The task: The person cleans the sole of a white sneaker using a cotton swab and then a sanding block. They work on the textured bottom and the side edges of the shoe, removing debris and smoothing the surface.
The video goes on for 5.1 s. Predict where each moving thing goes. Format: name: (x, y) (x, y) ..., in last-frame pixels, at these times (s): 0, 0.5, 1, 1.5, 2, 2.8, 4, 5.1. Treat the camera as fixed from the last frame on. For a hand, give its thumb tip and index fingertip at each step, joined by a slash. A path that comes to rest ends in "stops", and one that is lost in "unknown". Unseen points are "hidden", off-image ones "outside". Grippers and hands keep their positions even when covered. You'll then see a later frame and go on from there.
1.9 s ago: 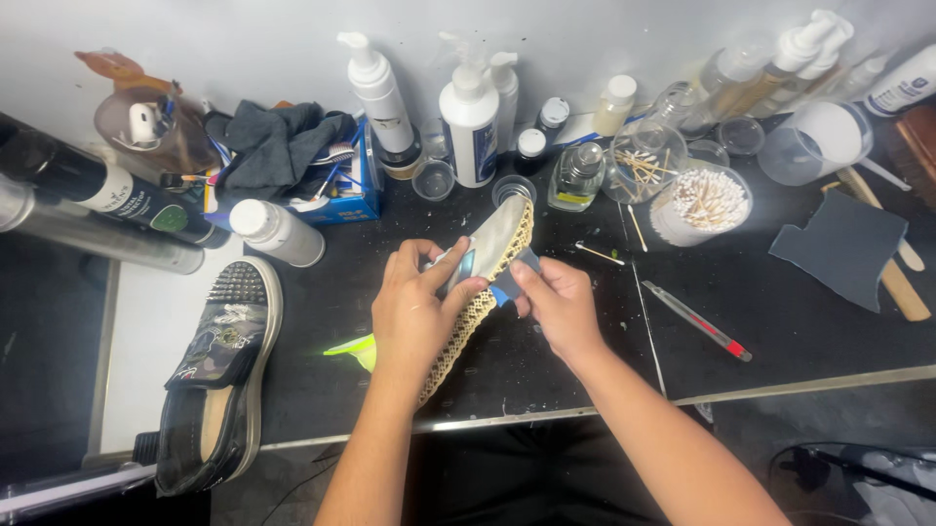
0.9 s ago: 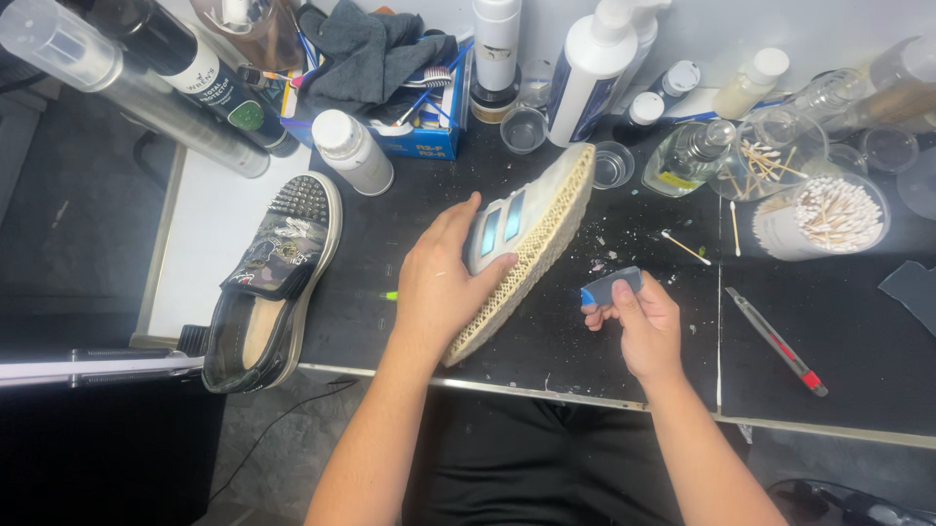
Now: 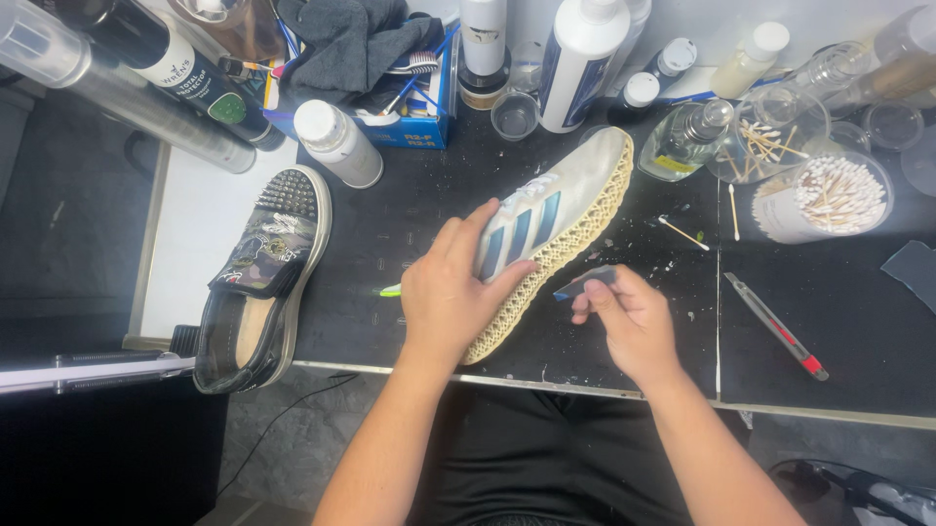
small gray and blue sanding block: (585, 283) (556, 282) (549, 287) (530, 314) (541, 299) (543, 300) (588, 255) (583, 264)
left hand: (536, 269)/(491, 204) (541, 265)/(496, 201) (535, 257)/(491, 201) (538, 255)/(497, 205) (539, 252)/(501, 214) (536, 246)/(499, 213) (547, 246)/(497, 218) (547, 246)/(498, 221)
right hand: (591, 284)/(578, 282) (562, 273)/(550, 278) (551, 281)/(546, 295) (533, 295)/(524, 298) (536, 289)/(531, 301) (541, 289)/(530, 294) (572, 258)/(567, 250) (563, 266)/(557, 271)

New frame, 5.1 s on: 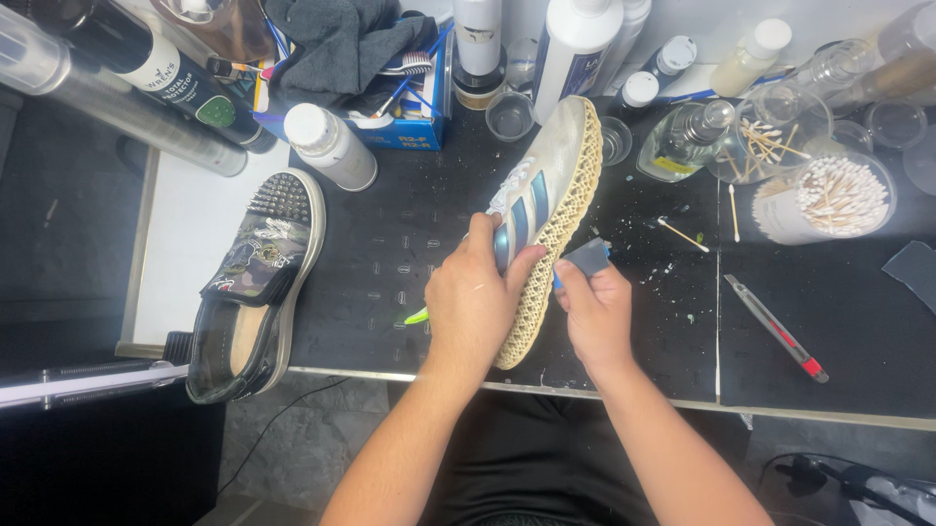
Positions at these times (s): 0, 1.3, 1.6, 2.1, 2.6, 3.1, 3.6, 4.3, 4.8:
white sneaker with blue stripes and lattice sole: (541, 225) (543, 227) (541, 228) (539, 228) (533, 225) (526, 232) stops
small gray and blue sanding block: (582, 263) (577, 280) (598, 229) (609, 252) (566, 293) (555, 296) (541, 316) (544, 319) (548, 367)
left hand: (545, 247)/(494, 221) (547, 246)/(499, 223) (550, 251)/(501, 225) (544, 248)/(496, 225) (538, 244)/(488, 228) (535, 246)/(485, 230) (527, 249)/(482, 236) (534, 247)/(486, 232) (519, 254)/(464, 225)
right hand: (561, 266)/(556, 270) (559, 285)/(557, 288) (579, 233)/(576, 227) (587, 257)/(585, 267) (547, 303)/(549, 308) (552, 301)/(534, 295) (534, 331)/(525, 334) (535, 331)/(537, 345) (534, 369)/(541, 361)

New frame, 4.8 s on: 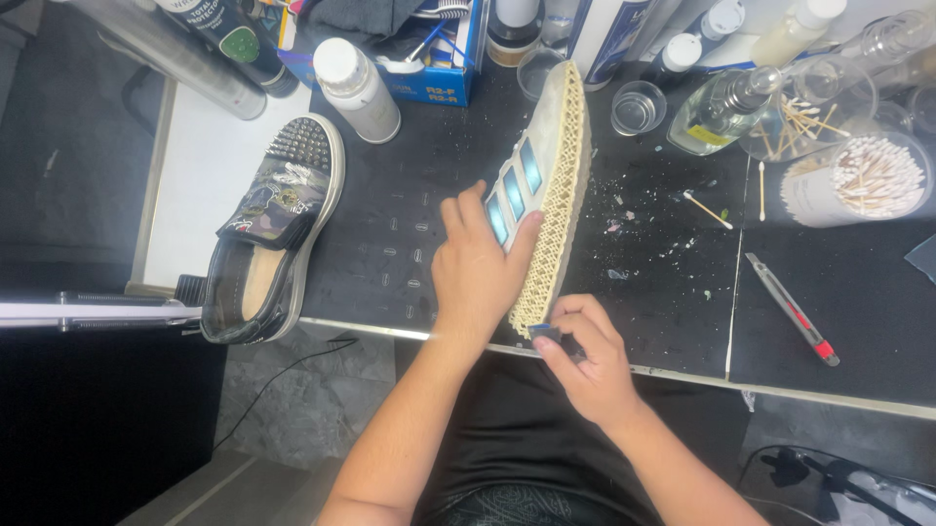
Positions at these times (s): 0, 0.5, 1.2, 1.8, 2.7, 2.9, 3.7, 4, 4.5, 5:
white sneaker with blue stripes and lattice sole: (540, 202) (567, 223) (518, 278) (513, 273) (512, 273) (515, 273) (519, 273) (519, 276) (522, 275) (527, 275)
small gray and blue sanding block: (556, 339) (653, 317) (673, 260) (645, 222) (634, 210) (639, 209) (650, 206) (644, 210) stops
left hand: (535, 223)/(481, 192) (593, 322)/(606, 253) (619, 274)/(566, 235) (612, 265)/(559, 227) (609, 263)/(557, 220) (610, 262)/(558, 219) (612, 262)/(561, 219) (611, 264)/(563, 220) (612, 263)/(563, 221) (605, 266)/(572, 213)
right hand: (542, 341)/(549, 332) (652, 319)/(648, 301) (675, 258)/(683, 251) (638, 240)/(641, 222) (627, 234)/(622, 215) (631, 234)/(623, 213) (634, 237)/(624, 213) (631, 239)/(623, 213) (627, 244)/(612, 219) (642, 231)/(630, 211)

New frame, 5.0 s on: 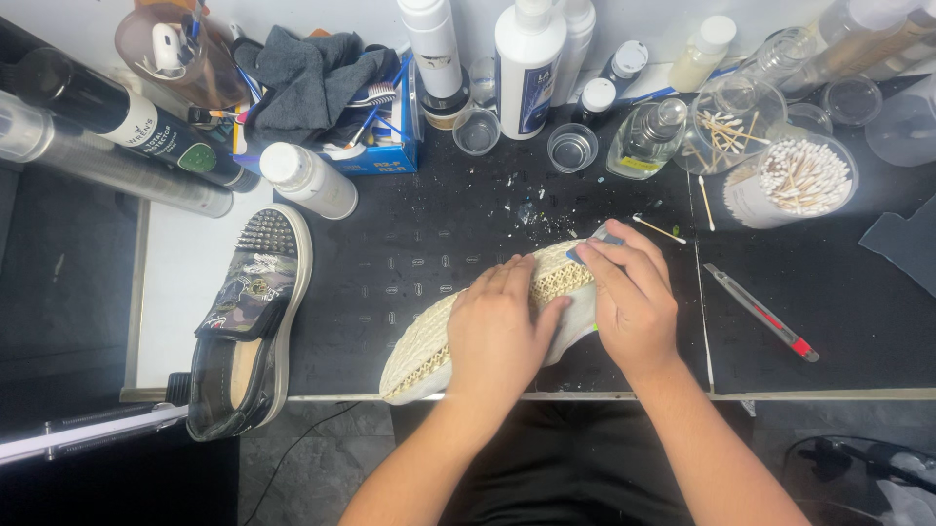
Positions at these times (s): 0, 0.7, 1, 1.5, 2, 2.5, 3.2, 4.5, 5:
small gray and blue sanding block: (592, 245) (578, 241) (573, 246) (617, 241) (631, 233) (611, 247) (573, 266) (579, 246) (545, 263)
left hand: (568, 299)/(530, 254) (522, 297)/(501, 276) (522, 296)/(501, 275) (523, 296)/(502, 275) (527, 295)/(504, 275) stops
right hand: (598, 261)/(581, 245) (570, 261)/(565, 249) (570, 266)/(564, 255) (610, 268)/(614, 239) (631, 249)/(638, 237) (599, 256)/(606, 247) (587, 289)/(557, 264) (584, 262)/(563, 253) (561, 273)/(542, 263)

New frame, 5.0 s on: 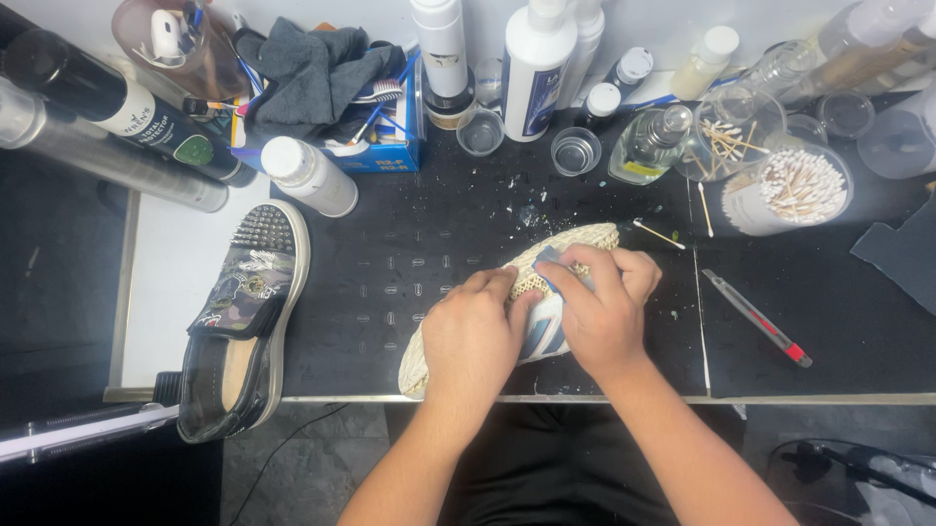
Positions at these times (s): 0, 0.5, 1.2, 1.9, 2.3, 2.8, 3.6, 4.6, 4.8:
white sneaker with blue stripes and lattice sole: (516, 307) (517, 305) (517, 303) (515, 301) (519, 304) (511, 315) (501, 285) (520, 299) (521, 304)
small gray and blue sanding block: (551, 263) (581, 243) (596, 238) (546, 267) (587, 254) (606, 298) (586, 291) (558, 263) (577, 292)
left hand: (538, 294)/(510, 273) (535, 290)/(509, 272) (536, 291)/(509, 273) (542, 290)/(512, 266) (533, 321)/(500, 269) (490, 302)/(494, 271) (488, 245)/(436, 156) (513, 257)/(479, 172) (517, 262)/(485, 176)
right hand: (567, 272)/(549, 263) (582, 260)/(563, 252) (599, 255)/(576, 246) (573, 289)/(543, 268) (600, 258)/(588, 250) (621, 289)/(606, 279) (580, 298)/(573, 289) (538, 266)/(548, 270) (556, 294)/(570, 299)

